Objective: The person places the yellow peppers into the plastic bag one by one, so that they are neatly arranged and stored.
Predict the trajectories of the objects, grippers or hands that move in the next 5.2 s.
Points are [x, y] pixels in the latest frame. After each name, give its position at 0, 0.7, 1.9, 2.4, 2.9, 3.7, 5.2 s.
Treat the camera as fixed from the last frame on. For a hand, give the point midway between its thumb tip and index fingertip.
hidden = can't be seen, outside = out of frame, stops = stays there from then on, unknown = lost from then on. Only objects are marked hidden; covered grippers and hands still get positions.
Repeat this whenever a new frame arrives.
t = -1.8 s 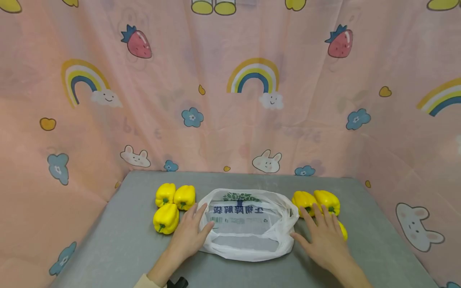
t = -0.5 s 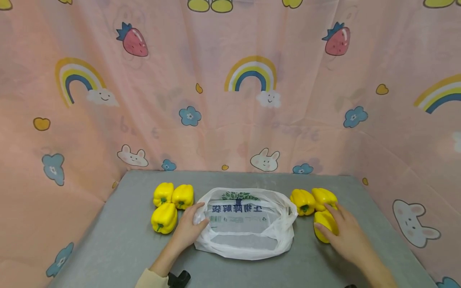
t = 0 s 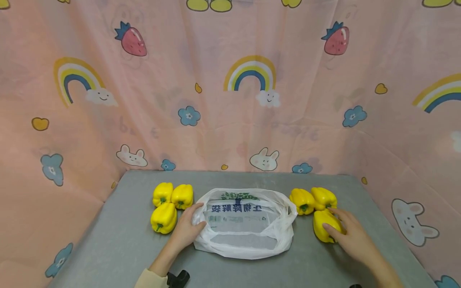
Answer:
yellow bell pepper: [326, 226] [327, 227] [306, 219] [304, 212] [283, 207] [257, 204] [223, 206]
right hand: [330, 215] [328, 217] [308, 210] [306, 204] [285, 200] [258, 197] [224, 198]

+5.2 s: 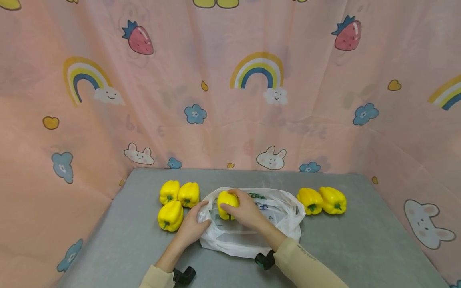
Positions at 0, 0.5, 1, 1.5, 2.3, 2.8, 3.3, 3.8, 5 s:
right hand: [231, 197] [227, 197] [228, 197] [236, 197] [263, 188] [283, 182] [303, 180] [322, 178] [338, 189]

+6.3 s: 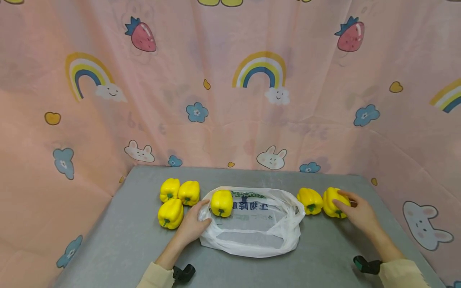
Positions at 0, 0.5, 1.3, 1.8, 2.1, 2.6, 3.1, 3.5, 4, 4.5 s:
yellow bell pepper: [336, 202] [337, 198] [321, 187] [304, 188] [293, 188] [278, 191] [264, 195] [256, 198] [248, 203] [245, 203]
right hand: [341, 194] [343, 189] [326, 181] [309, 181] [299, 182] [283, 185] [268, 188] [259, 191] [251, 196] [247, 196]

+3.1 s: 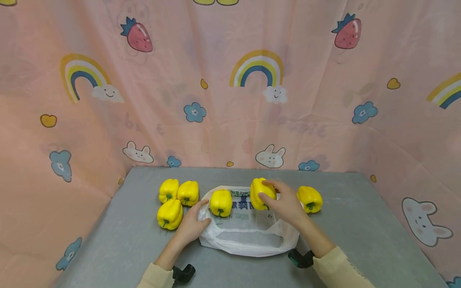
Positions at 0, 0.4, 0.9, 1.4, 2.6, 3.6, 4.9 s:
yellow bell pepper: [263, 194] [255, 197] [247, 203] [244, 203] stops
right hand: [267, 187] [258, 190] [250, 195] [246, 195] [263, 191] [301, 180] [315, 188]

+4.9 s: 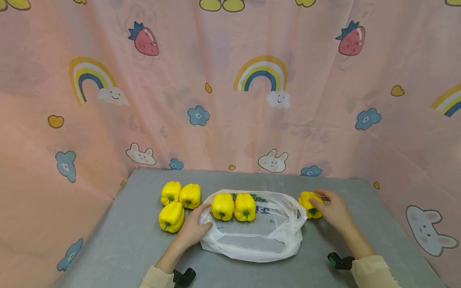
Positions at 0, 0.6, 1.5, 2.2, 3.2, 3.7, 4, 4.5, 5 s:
yellow bell pepper: [311, 205] [312, 206] [316, 200] [314, 191] [288, 192] [275, 198] [271, 202] [267, 205] [267, 206]
right hand: [317, 194] [316, 197] [322, 191] [321, 182] [294, 185] [282, 189] [276, 194] [271, 196] [271, 196]

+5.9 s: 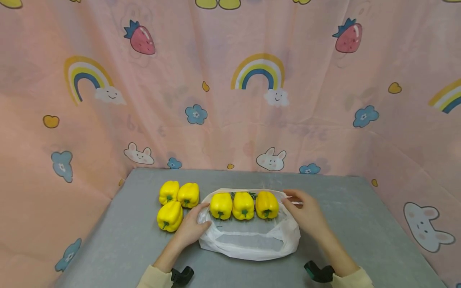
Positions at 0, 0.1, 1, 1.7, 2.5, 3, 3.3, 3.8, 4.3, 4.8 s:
right hand: [289, 194] [292, 194] [293, 205] [291, 212] stops

